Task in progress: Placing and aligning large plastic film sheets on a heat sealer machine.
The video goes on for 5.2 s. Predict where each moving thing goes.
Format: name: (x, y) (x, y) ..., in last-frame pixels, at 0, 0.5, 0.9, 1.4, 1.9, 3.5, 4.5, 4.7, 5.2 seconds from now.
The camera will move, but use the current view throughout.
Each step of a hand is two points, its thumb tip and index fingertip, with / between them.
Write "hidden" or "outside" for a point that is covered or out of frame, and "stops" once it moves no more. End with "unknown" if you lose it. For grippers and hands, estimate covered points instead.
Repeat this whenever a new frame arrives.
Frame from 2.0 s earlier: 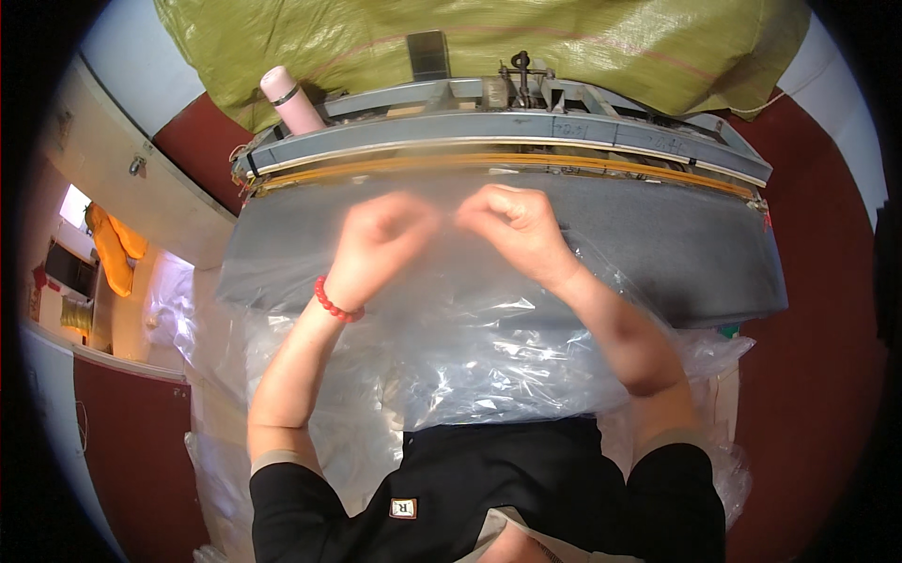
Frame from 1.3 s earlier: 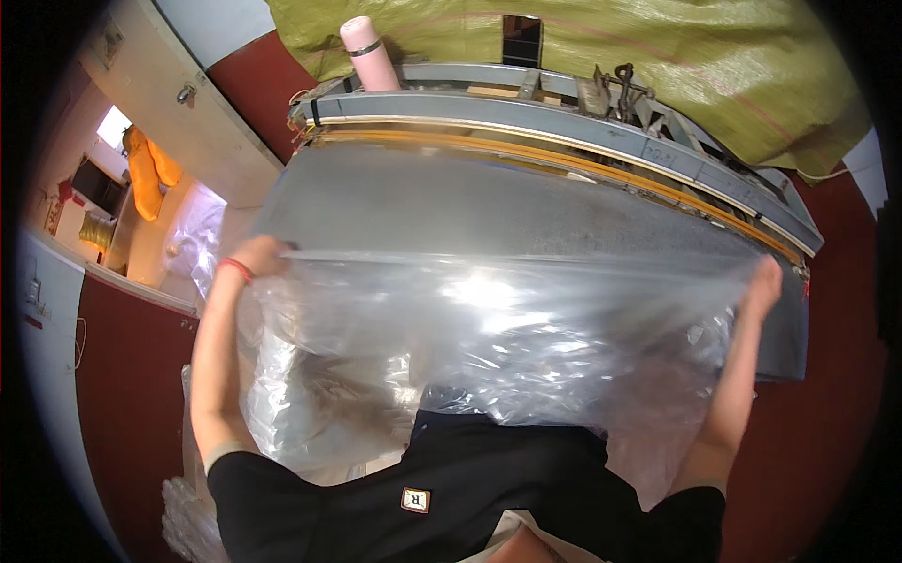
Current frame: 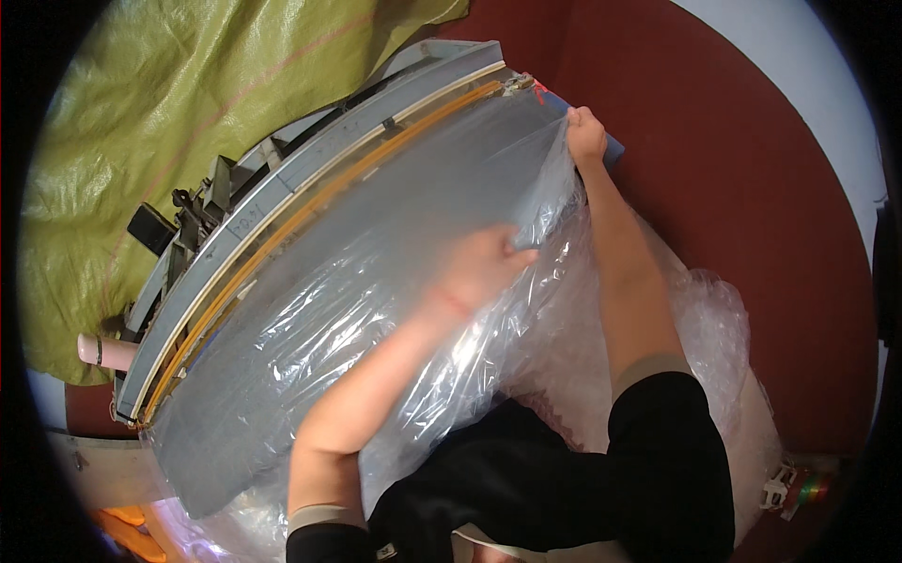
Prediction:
large clear plastic film sheet: (409, 331) (384, 362) (348, 413) (276, 411) (312, 400) (332, 332) (266, 413) (278, 433) (328, 406)
left hand: (524, 251)/(513, 236) (470, 452)/(494, 432) (342, 521)/(355, 500) (118, 476)/(98, 465) (199, 440)/(182, 425) (155, 393)/(163, 400) (160, 432)/(159, 430) (166, 472)/(162, 470) (237, 488)/(217, 476)
right hand: (572, 110)/(577, 117) (569, 112)/(570, 114) (577, 109)/(579, 110) (586, 109)/(591, 112) (583, 109)/(586, 111) (486, 86)/(492, 94) (531, 80)/(540, 66) (229, 335)/(199, 292) (353, 234)/(366, 233)

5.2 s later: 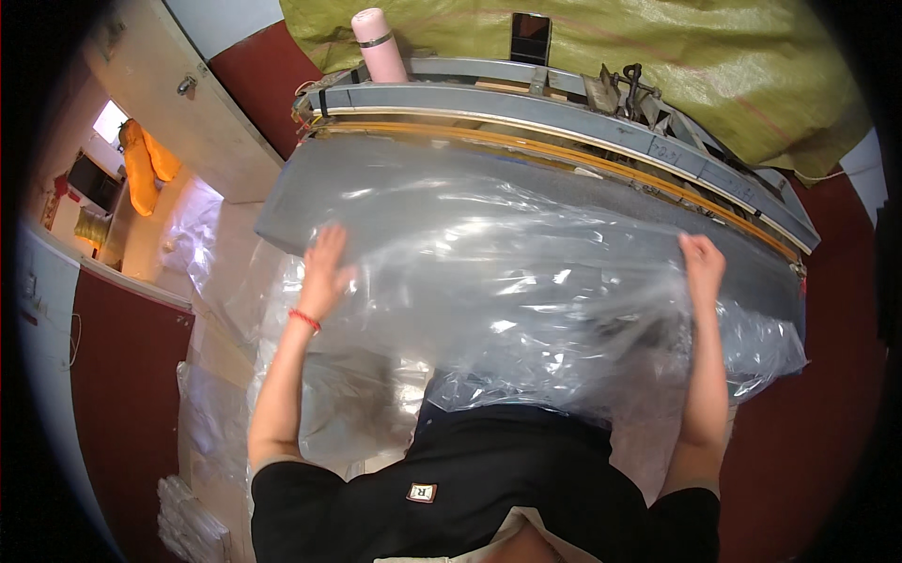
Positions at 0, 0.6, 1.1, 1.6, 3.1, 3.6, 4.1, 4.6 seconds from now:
large clear plastic film sheet: (514, 303) (530, 322) (537, 303) (531, 309) (566, 271) (558, 284) (567, 319) (551, 328)
left hand: (349, 265)/(345, 237) (416, 315)/(445, 341) (390, 234)/(388, 209) (450, 224)/(458, 181) (400, 127)/(395, 132) (405, 162)/(402, 163) (551, 228)/(536, 222) (427, 362)/(432, 362)
right hand: (685, 239)/(687, 247) (740, 289)/(739, 292) (736, 290)/(736, 293) (737, 292)/(737, 293) (729, 214)/(731, 221) (731, 273)/(733, 274) (700, 334)/(708, 321) (734, 189)/(729, 180)

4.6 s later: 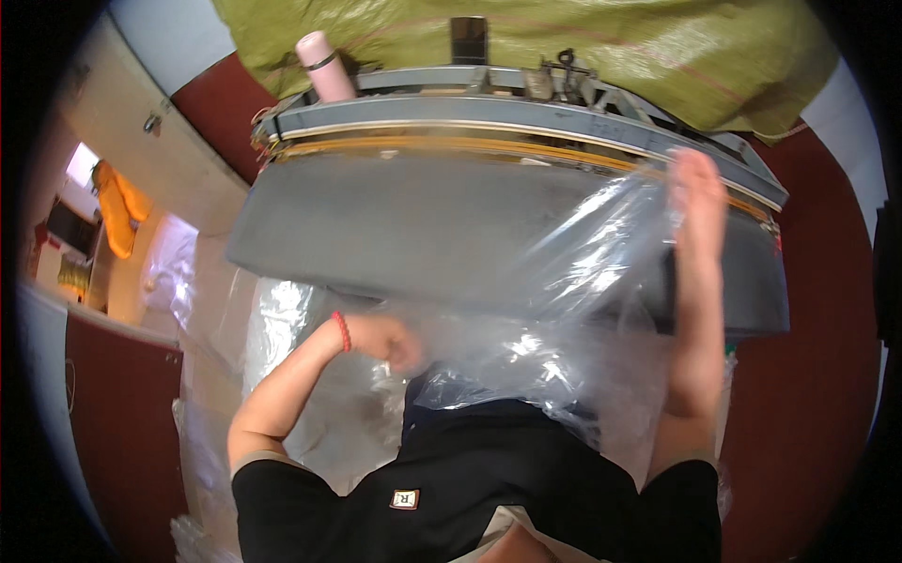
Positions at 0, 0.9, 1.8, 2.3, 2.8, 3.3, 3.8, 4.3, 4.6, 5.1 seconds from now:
large clear plastic film sheet: (514, 317) (438, 312) (415, 290) (384, 319) (286, 355) (319, 357) (351, 284) (480, 307) (565, 300) (595, 299)
left hand: (403, 364)/(408, 364) (217, 264)/(221, 259) (237, 199)/(232, 196) (255, 337)/(254, 337) (203, 314)/(201, 315) (234, 351)/(231, 335) (261, 492)/(250, 481) (391, 274)/(395, 220) (609, 247)/(608, 240) (554, 113)/(557, 119)
right hand: (685, 157)/(680, 149) (775, 263)/(773, 263) (788, 262)/(792, 279) (768, 214)/(775, 212) (396, 242)/(376, 213) (440, 301)/(442, 276) (517, 208)/(488, 205) (581, 240)/(566, 222) (662, 251)/(660, 241) (663, 262)/(653, 245)

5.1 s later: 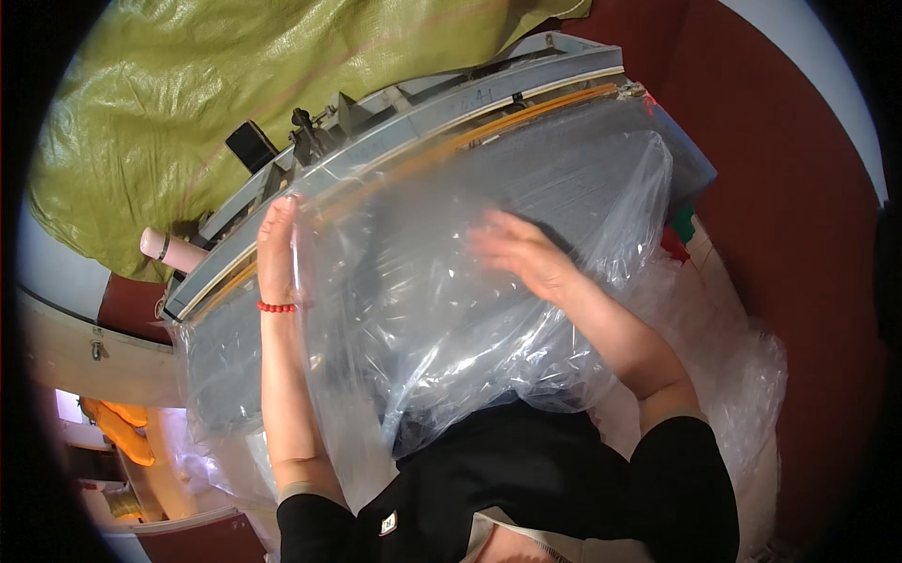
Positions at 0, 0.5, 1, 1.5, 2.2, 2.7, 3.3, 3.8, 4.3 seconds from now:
large clear plastic film sheet: (437, 317) (451, 307) (503, 282) (411, 332) (365, 345) (426, 346) (404, 337) (408, 306) (401, 300)
left hand: (287, 201)/(297, 200) (321, 248)/(324, 251) (354, 300)/(346, 297) (234, 421)/(239, 418) (219, 357)/(208, 349) (317, 341)/(295, 308) (278, 284)/(274, 283) (213, 308)/(220, 314) (207, 308)/(215, 310)
right hand: (490, 233)/(484, 216) (532, 171)/(541, 184) (650, 140)/(662, 144) (652, 130)/(656, 128) (657, 121)/(666, 125) (733, 184)/(728, 185) (736, 179)/(730, 180) (590, 95)/(594, 102) (609, 93)/(611, 97)

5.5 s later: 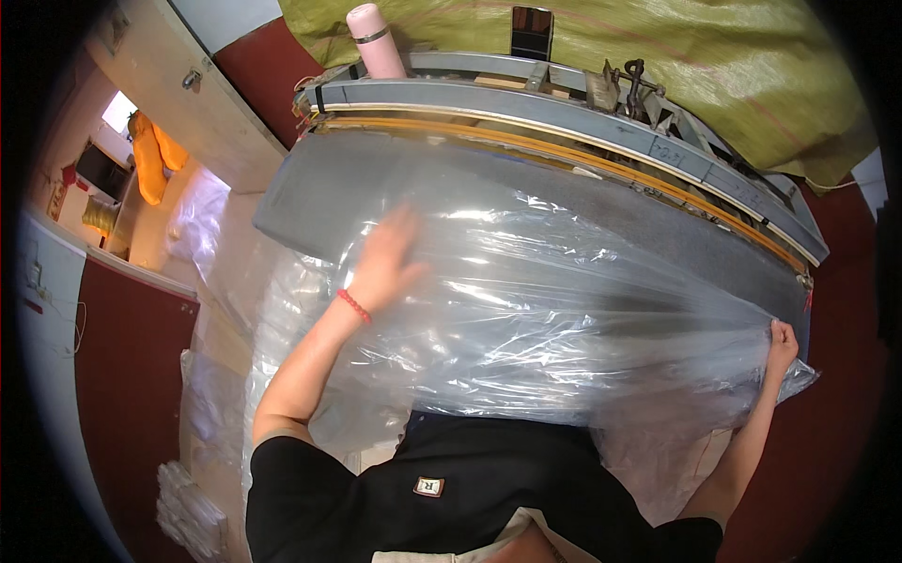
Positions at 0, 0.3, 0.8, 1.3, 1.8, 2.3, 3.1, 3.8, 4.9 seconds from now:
large clear plastic film sheet: (521, 317) (519, 315) (526, 305) (554, 284) (566, 278) (605, 294) (547, 300) (539, 330) (532, 363)
left hand: (431, 267)/(416, 215) (424, 222)/(424, 180) (419, 183)/(414, 175) (380, 127)/(382, 132) (368, 126)/(364, 129) (342, 154)/(341, 154) (247, 223)/(244, 215) (534, 161)/(521, 156) (391, 399)/(405, 396)
right hand: (777, 323)/(776, 328) (778, 323)/(777, 329) (783, 327)/(781, 329) (777, 268)/(775, 267) (771, 248)/(772, 252) (805, 327)/(821, 330) (760, 209)/(756, 207) (647, 156)/(627, 163) (803, 366)/(797, 362)

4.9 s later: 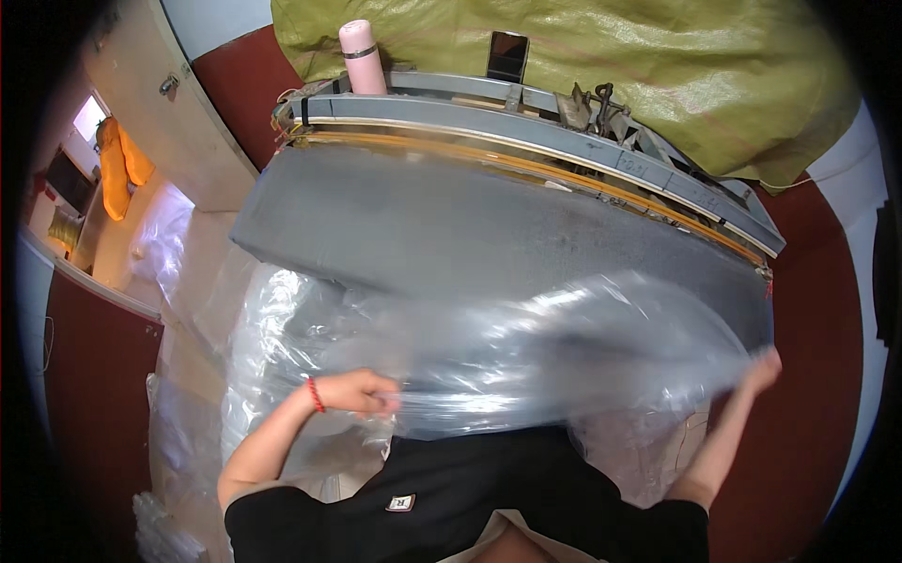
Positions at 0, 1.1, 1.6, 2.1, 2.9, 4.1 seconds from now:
large clear plastic film sheet: (514, 366) (589, 322) (591, 329) (632, 351) (489, 299) (562, 299)
left hand: (381, 408)/(395, 405) (280, 157)/(264, 161) (683, 457)/(695, 431) (629, 423)/(651, 429) (341, 150)/(359, 126) (356, 141)/(357, 152)
right hand: (773, 349)/(766, 346) (772, 323)/(773, 332) (768, 320)/(766, 326) (773, 329)/(772, 331) (778, 330)/(777, 335) (794, 313)/(795, 309)

